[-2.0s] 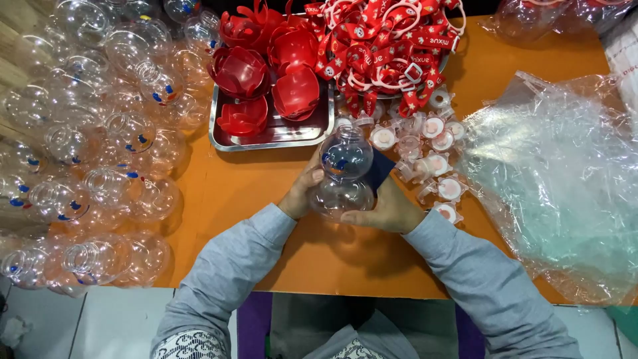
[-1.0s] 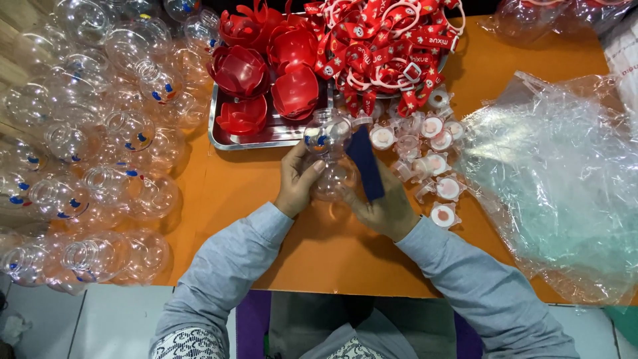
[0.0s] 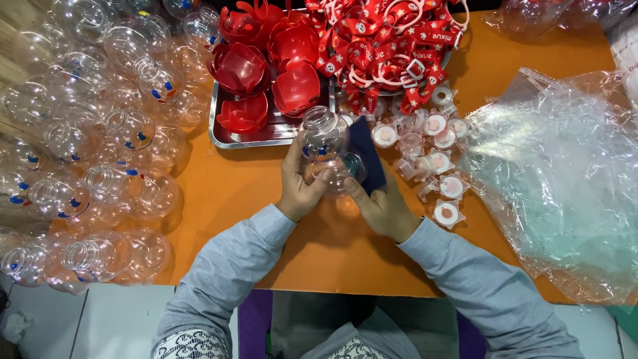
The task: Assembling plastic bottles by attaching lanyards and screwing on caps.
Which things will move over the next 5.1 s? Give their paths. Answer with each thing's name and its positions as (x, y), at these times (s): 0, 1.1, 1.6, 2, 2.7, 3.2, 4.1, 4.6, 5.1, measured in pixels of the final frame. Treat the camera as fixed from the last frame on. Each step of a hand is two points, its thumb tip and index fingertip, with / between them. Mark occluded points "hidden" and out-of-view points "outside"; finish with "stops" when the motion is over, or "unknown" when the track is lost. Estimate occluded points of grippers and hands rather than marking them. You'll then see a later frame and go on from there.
clear snowman-shaped plastic bottle: (329, 152) (316, 142) (311, 139) (319, 149) (337, 165) (339, 158) (334, 151) (340, 151) (341, 140)
dark blue cloth: (365, 156) (346, 166) (345, 166) (347, 166) (364, 177) (372, 157) (357, 170) (366, 164) (343, 170)
left hand: (331, 170)/(318, 127) (314, 150)/(310, 128) (307, 149)/(300, 124) (312, 158)/(316, 132) (346, 192)/(323, 135) (353, 184)/(322, 128) (335, 176)/(327, 130) (359, 192)/(318, 123) (356, 195)/(322, 124)
right hand: (348, 181)/(346, 150) (334, 194)/(343, 149) (336, 194)/(340, 151) (330, 208)/(342, 154) (355, 176)/(339, 156) (364, 170)/(374, 132) (355, 185)/(357, 157) (364, 176)/(359, 160) (332, 198)/(328, 172)

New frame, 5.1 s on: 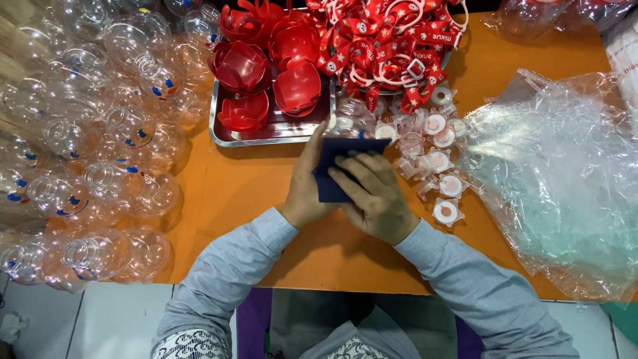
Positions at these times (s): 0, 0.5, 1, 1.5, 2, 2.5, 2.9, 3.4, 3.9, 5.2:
clear snowman-shaped plastic bottle: (343, 138) (341, 136) (327, 140) (321, 135) (319, 128) (320, 126) (329, 151) (334, 148) (344, 149) (331, 157)
dark blue cloth: (345, 168) (337, 170) (350, 146) (344, 152) (324, 169) (334, 164) (360, 151) (357, 160) (373, 152) (356, 168)
left hand: (357, 193)/(324, 121) (357, 177)/(325, 127) (364, 179)/(313, 112) (347, 175)/(300, 118) (307, 154)/(305, 123) (297, 150)/(305, 126) (300, 157)/(324, 126) (323, 158)/(327, 124) (313, 150)/(323, 130) (327, 167)/(333, 157)
right hand: (333, 196)/(330, 170) (331, 201)/(320, 177) (351, 181)/(341, 150) (347, 187)/(341, 148) (331, 201)/(315, 171) (333, 202)/(318, 173) (332, 206)/(358, 140) (330, 195)/(352, 151) (336, 198)/(370, 148) (357, 187)/(351, 160)

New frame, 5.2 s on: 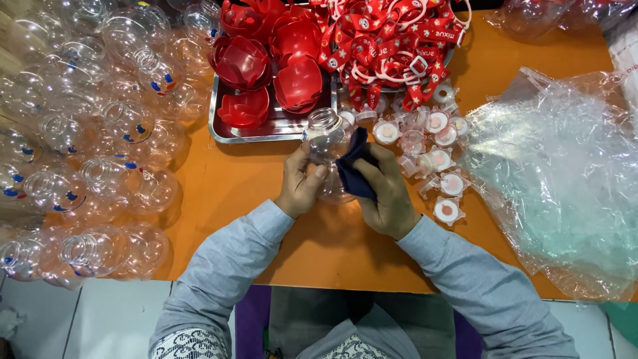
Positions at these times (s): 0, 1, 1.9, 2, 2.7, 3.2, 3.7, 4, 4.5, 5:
clear snowman-shaped plastic bottle: (331, 155) (306, 131) (307, 141) (317, 146) (331, 147) (336, 150) (344, 154) (349, 159) (350, 179) (349, 169)
dark blue cloth: (356, 166) (328, 176) (354, 149) (361, 148) (370, 144) (365, 156) (363, 163) (389, 139) (367, 159) (375, 156)
left hand: (327, 164)/(333, 154) (294, 146)/(303, 132) (290, 146)/(306, 125) (305, 152)/(313, 127) (345, 168)/(324, 129) (359, 182)/(334, 139) (357, 181)/(337, 151) (362, 185)/(351, 161) (363, 204)/(355, 148) (366, 204)/(339, 130)
right hand: (357, 185)/(351, 158) (335, 205)/(322, 170) (351, 181)/(348, 146) (370, 179)/(353, 162) (376, 165)/(359, 144) (368, 175)/(362, 161) (376, 173)/(370, 153) (401, 159)/(402, 126) (362, 180)/(357, 165) (379, 164)/(358, 140)

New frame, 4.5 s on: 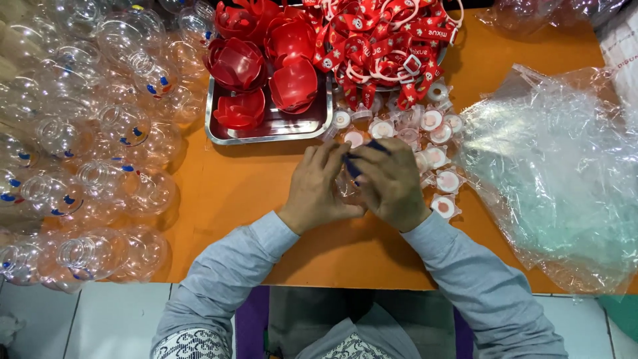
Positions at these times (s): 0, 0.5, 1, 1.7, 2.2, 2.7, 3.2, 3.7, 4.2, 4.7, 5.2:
clear snowman-shaped plastic bottle: (346, 177) (345, 167) (327, 158) (296, 159) stops
dark blue cloth: (363, 157) (370, 153) (358, 154) (352, 164) (345, 168) (343, 173) (340, 174) (340, 173) (339, 175) (344, 169) (369, 134)
red curved plastic cape piece: (239, 109) (239, 109) (239, 109) (239, 109) (239, 109) (239, 109) (239, 109) (239, 109) (239, 109) (232, 106) (209, 90)
left hand: (360, 202)/(350, 146) (363, 201)/(334, 128) (354, 182)/(320, 135) (325, 176)/(278, 145) (325, 186)/(277, 146) (268, 175)/(261, 143) (256, 169)/(266, 144) (246, 168)/(262, 145) (236, 119)/(215, 100) (222, 101)/(225, 97) (164, 111)/(179, 105)
right hand: (358, 177)/(353, 163) (374, 161)/(353, 137) (355, 170)/(356, 135) (359, 159)/(355, 161) (348, 174)/(346, 150) (347, 179)/(343, 151) (336, 185)/(336, 161) (333, 184)/(333, 169) (336, 186)/(332, 179) (348, 175)/(344, 174) (389, 144)/(385, 124)

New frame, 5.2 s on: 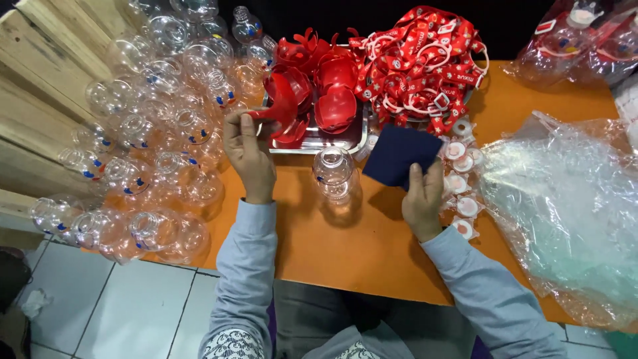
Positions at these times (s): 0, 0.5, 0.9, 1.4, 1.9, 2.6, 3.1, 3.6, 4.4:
dark blue cloth: (401, 157) (410, 136) (457, 125) (406, 143) (384, 155) (406, 152) (408, 144) (395, 156) (398, 149)
red curved plastic cape piece: (278, 106) (380, 128) (421, 148) (384, 158) (385, 165) (386, 175) (389, 169) (367, 155) (383, 169)
left hand: (242, 118)/(253, 115) (367, 118)/(377, 121) (393, 131)/(387, 113) (398, 173)/(404, 155) (390, 204)/(388, 198) (395, 197)/(394, 200) (389, 184)/(397, 188) (381, 173)/(394, 177) (367, 161)/(389, 173)
right hand: (418, 167)/(415, 150) (417, 158)/(424, 121) (463, 134)/(443, 133) (408, 162)/(396, 139) (378, 177)/(365, 155) (409, 169)/(402, 137) (416, 162)/(415, 135) (375, 194)/(369, 158) (403, 172)/(403, 140)

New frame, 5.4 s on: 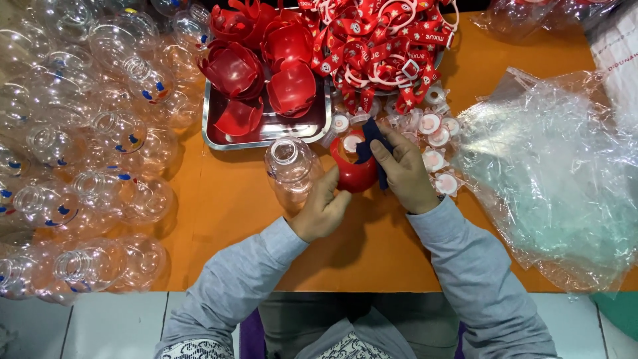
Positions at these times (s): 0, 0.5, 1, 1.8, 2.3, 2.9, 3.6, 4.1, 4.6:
dark blue cloth: (373, 148) (371, 158) (382, 146) (406, 136) (359, 147) (352, 143) (355, 149) (357, 149) (381, 139)
red curved plastic cape piece: (354, 168) (358, 185) (363, 198) (359, 182) (330, 148) (343, 169) (331, 144) (332, 142) (353, 162)
left hand: (344, 190)/(361, 175) (338, 184)/(356, 180) (336, 171)/(350, 199) (336, 165)/(343, 182) (335, 172)/(348, 154) (324, 166)/(349, 145) (312, 173)/(343, 146) (308, 169)/(337, 144) (342, 165)/(353, 145)
right hand: (375, 140)/(367, 124) (375, 144)/(366, 124) (410, 140)/(387, 119) (429, 127)/(401, 137) (346, 173)/(337, 142) (357, 163)/(352, 125) (336, 173)/(330, 141) (331, 177)/(325, 147) (375, 143)/(383, 134)

